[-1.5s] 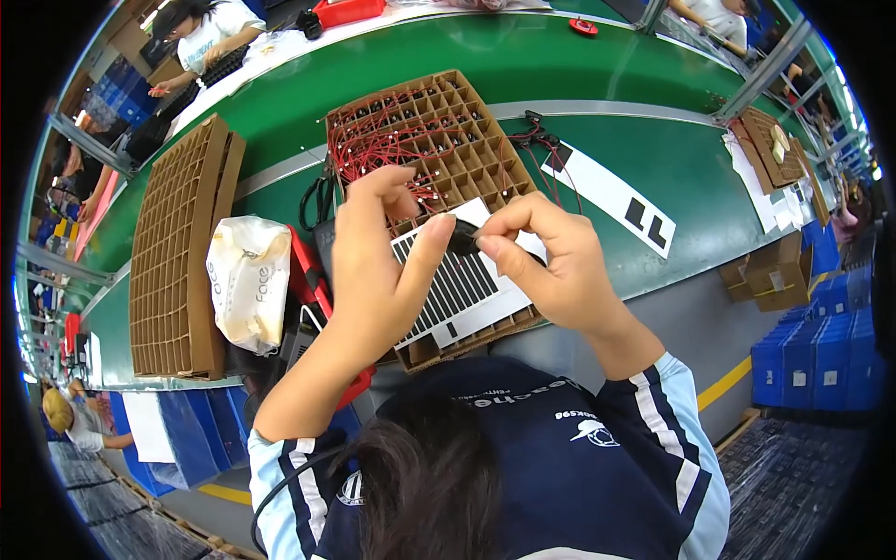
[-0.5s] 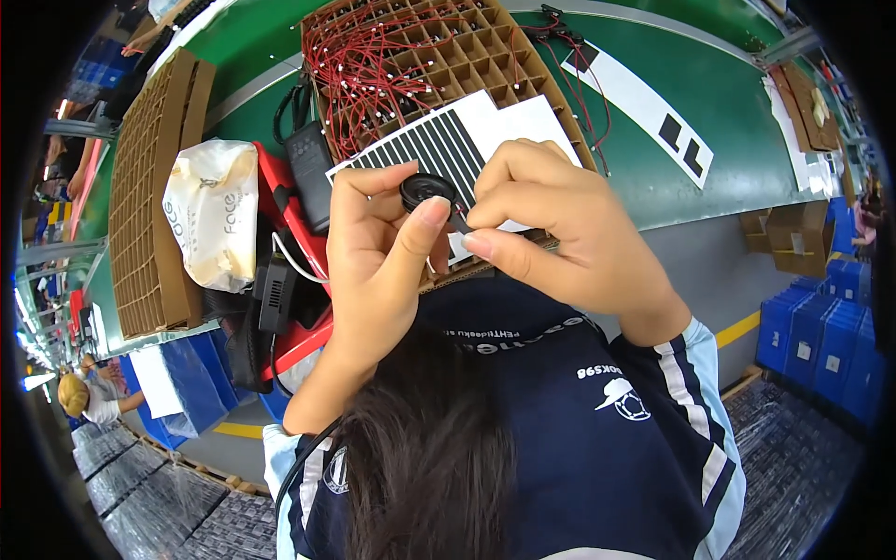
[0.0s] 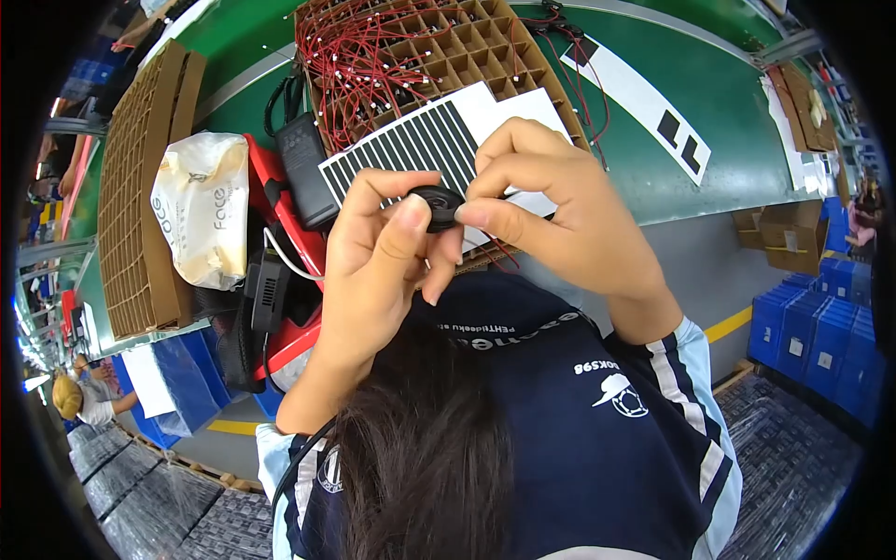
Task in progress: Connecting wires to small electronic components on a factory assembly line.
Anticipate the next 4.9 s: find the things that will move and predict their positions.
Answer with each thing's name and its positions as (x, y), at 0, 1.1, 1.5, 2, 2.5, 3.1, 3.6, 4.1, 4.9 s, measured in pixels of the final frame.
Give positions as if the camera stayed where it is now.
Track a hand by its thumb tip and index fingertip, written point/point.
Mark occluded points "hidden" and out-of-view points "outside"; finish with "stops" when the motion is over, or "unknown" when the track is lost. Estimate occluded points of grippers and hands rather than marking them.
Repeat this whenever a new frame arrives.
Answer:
small round black speaker with red wires: (434, 206) (431, 203) (439, 201) (447, 200) (444, 200) (444, 206) (460, 228) (472, 241) (476, 243)
thin black adhesive foam strip: (459, 211) (454, 211) (455, 210) (460, 204) (459, 209) (468, 220) (469, 258) (481, 271) (482, 270)
left hand: (410, 198)/(429, 180) (412, 199)/(419, 183) (407, 178)/(427, 178) (418, 176)/(445, 184) (434, 199)/(432, 191) (428, 216)/(429, 178) (428, 256)/(434, 182) (467, 272)/(436, 171) (450, 230)/(455, 206)
right hand: (471, 216)/(483, 205) (467, 221)/(487, 207) (470, 223)/(478, 211) (470, 202)/(483, 200) (476, 216)/(485, 214) (489, 230)/(494, 219) (494, 220)/(449, 196) (488, 169)/(450, 214) (471, 179)/(457, 234)

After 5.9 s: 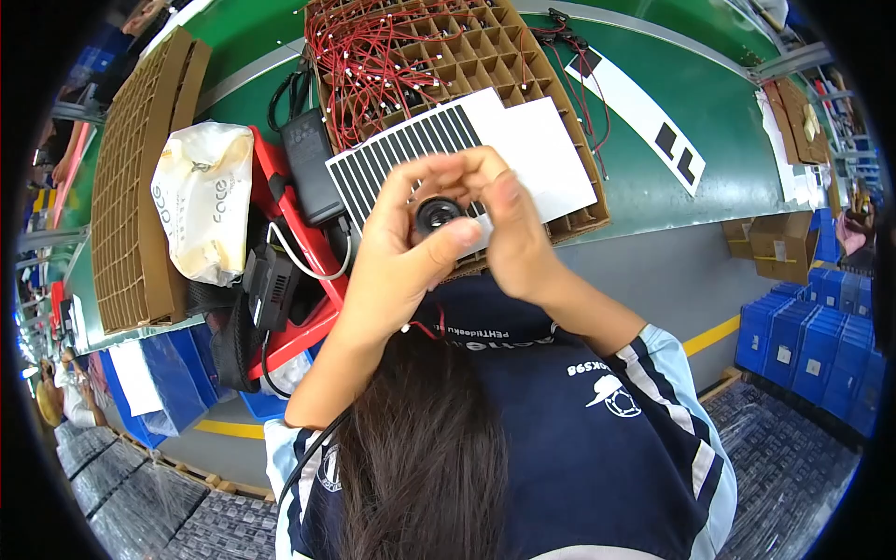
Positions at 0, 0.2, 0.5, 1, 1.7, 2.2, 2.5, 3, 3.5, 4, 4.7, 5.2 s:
small round black speaker with red wires: (440, 218) (381, 239) (368, 221) (409, 225) (381, 215) (366, 221) (367, 227) (337, 204) (349, 198) (397, 222) hidden hidden
left hand: (460, 213)/(455, 191) (413, 223)/(423, 232) (384, 215)/(410, 205) (385, 203)/(432, 220) (368, 179)/(404, 193) (343, 179)/(385, 202) (347, 183)/(392, 216) (302, 159)/(367, 190) (302, 156)/(368, 192) (380, 187)/(379, 198) (409, 50)/(416, 44) (404, 63)/(403, 51)
right hand: (499, 173)/(448, 179) (512, 151)/(499, 150) (521, 188)/(524, 170) (684, 152)/(687, 146) (675, 165)/(680, 164) (676, 160)/(678, 161) (678, 158)/(681, 159) (444, 166)/(444, 160) (378, 199)/(377, 194) (415, 231)/(397, 220) (596, 43)/(583, 27) (642, 116)/(647, 101)

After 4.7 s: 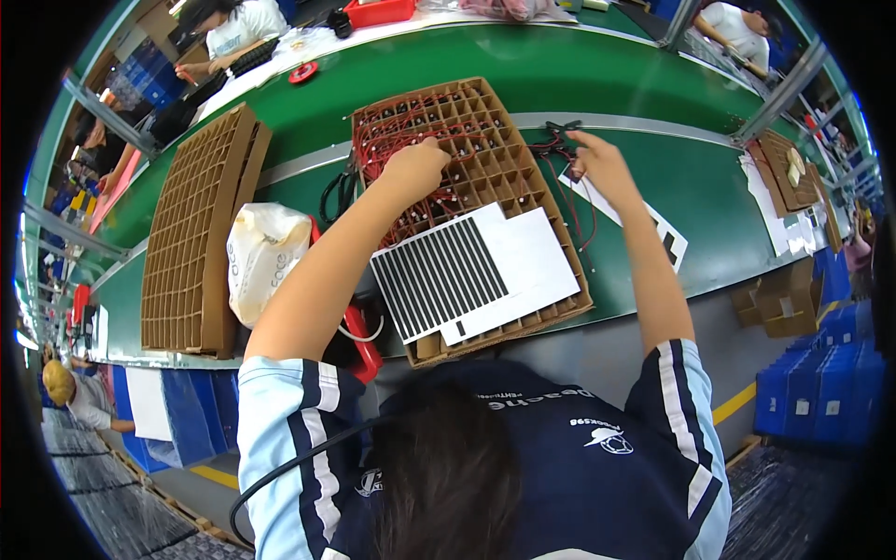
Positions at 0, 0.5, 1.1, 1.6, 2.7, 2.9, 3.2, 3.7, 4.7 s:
small round black speaker with red wires: hidden hidden (400, 109) (438, 270) (457, 278) (454, 277) (439, 241) (378, 209) (450, 242)
thin black adhesive foam strip: (490, 255) (490, 255) hidden hidden (531, 253) (616, 224) (591, 244) (575, 250) (480, 257)
left hand: (435, 168)/(441, 162) (431, 178)/(430, 167) (389, 116)/(369, 126) (454, 283)/(435, 267) (464, 296)/(458, 269) (465, 296)/(464, 273) (442, 253)/(452, 220) (362, 196)/(391, 174) (434, 232)/(417, 184)
right hand: (579, 153)/(570, 140) (622, 211)/(626, 197) (486, 241)/(476, 214) (484, 236)/(480, 220) (565, 210)/(573, 207) (621, 191)/(629, 178) (580, 205)/(579, 172) (557, 216)/(555, 213) (456, 269)/(451, 227)

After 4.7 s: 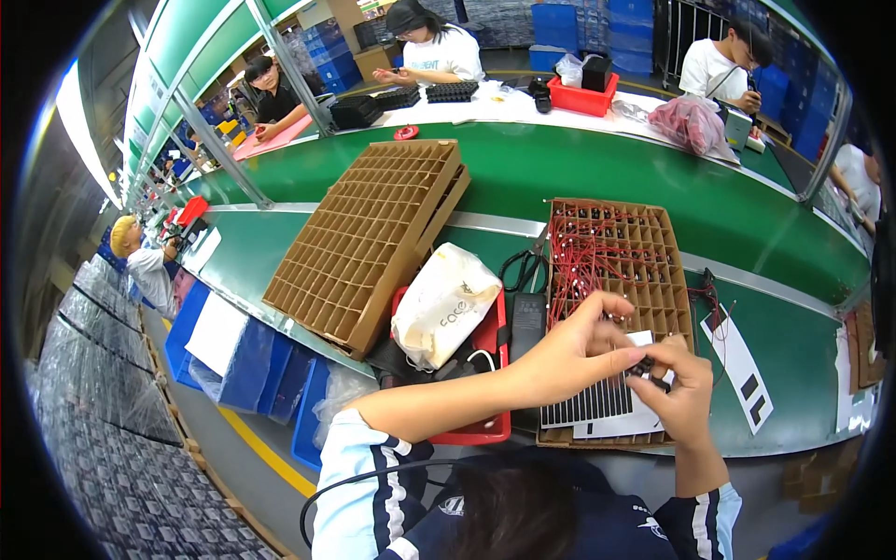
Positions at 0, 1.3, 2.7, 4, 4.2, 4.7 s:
small round black speaker with red wires: (638, 363) (643, 339) (625, 345) (624, 339) (627, 343) (620, 334)
thin black adhesive foam strip: (657, 382) (663, 350) (641, 358) (640, 349) (639, 351) (632, 344)
left hand: (637, 353)/(631, 308) (638, 329)/(636, 322) (638, 354)/(618, 333) (631, 334)/(619, 332) (628, 328)/(620, 331) (616, 318)/(611, 323)
right hand: (628, 382)/(641, 351) (660, 353)/(664, 349) (637, 364)/(642, 357) (640, 351)/(646, 353) (635, 354)/(643, 357) (634, 348)/(640, 347)

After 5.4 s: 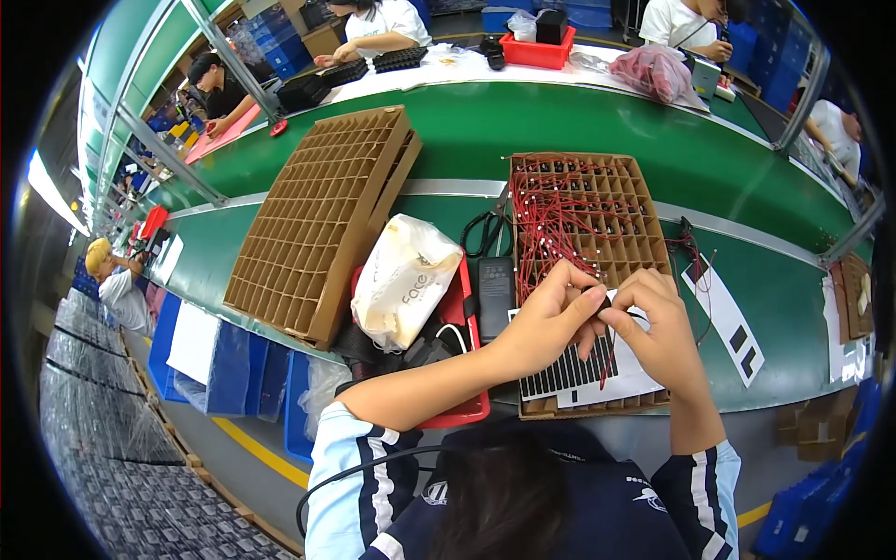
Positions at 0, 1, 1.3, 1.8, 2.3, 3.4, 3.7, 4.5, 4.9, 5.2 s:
thin black adhesive foam strip: hidden (630, 312) (608, 307) (622, 305) (612, 304) (605, 298) (630, 301) hidden hidden hidden
left hand: (600, 289)/(595, 291) (602, 288)/(592, 285) (598, 280)/(586, 274) (601, 288)/(590, 283) (600, 287)/(596, 280) (596, 285)/(590, 273) (599, 288)/(591, 272) (602, 285)/(608, 275) (603, 287)/(612, 278) (603, 293)/(600, 274)

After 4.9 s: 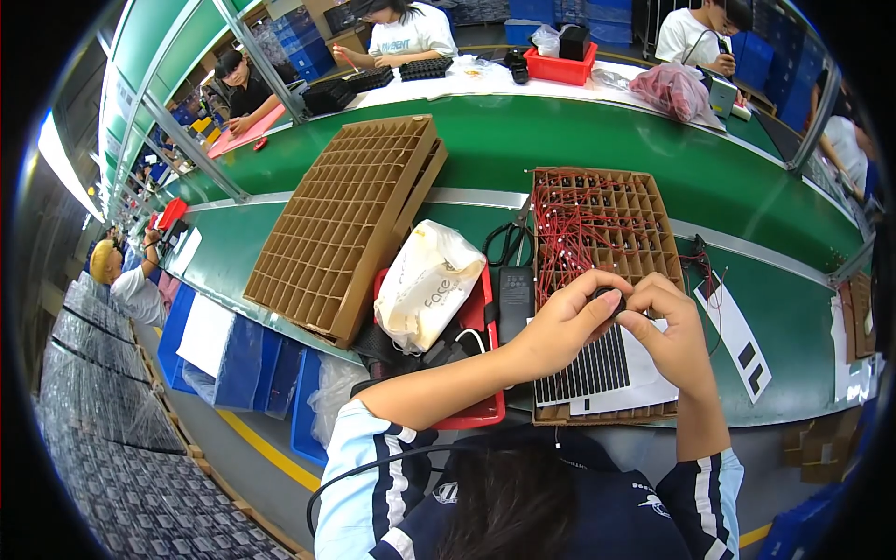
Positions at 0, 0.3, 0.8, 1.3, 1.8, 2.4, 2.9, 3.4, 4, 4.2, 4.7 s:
small round black speaker with red wires: (612, 301) (607, 301) (611, 296) (607, 298) (612, 293) (613, 303) (608, 287) (599, 279) stops
thin black adhesive foam strip: hidden hidden (628, 305) (628, 307) (633, 302) (635, 314) (629, 311) (614, 309) (614, 299) (614, 297) (609, 291)
left hand: (619, 297)/(627, 290) (618, 302)/(616, 285) (609, 288)/(603, 276) (617, 300)/(608, 286) (616, 295)/(611, 279) (622, 305)/(614, 267) (591, 271)/(604, 258) (584, 272)/(586, 257) (574, 261)/(587, 255) (574, 257)/(591, 256) (572, 254)/(590, 257)
right hand: (620, 321)/(630, 315) (624, 322)/(629, 318) (631, 316)/(635, 313) (621, 322)/(631, 314) (621, 315)/(633, 300) (619, 331)/(623, 298) (598, 314)/(627, 277) (614, 330)/(632, 324) (622, 304)/(640, 300) (622, 302)/(638, 298) (620, 296)/(630, 293)

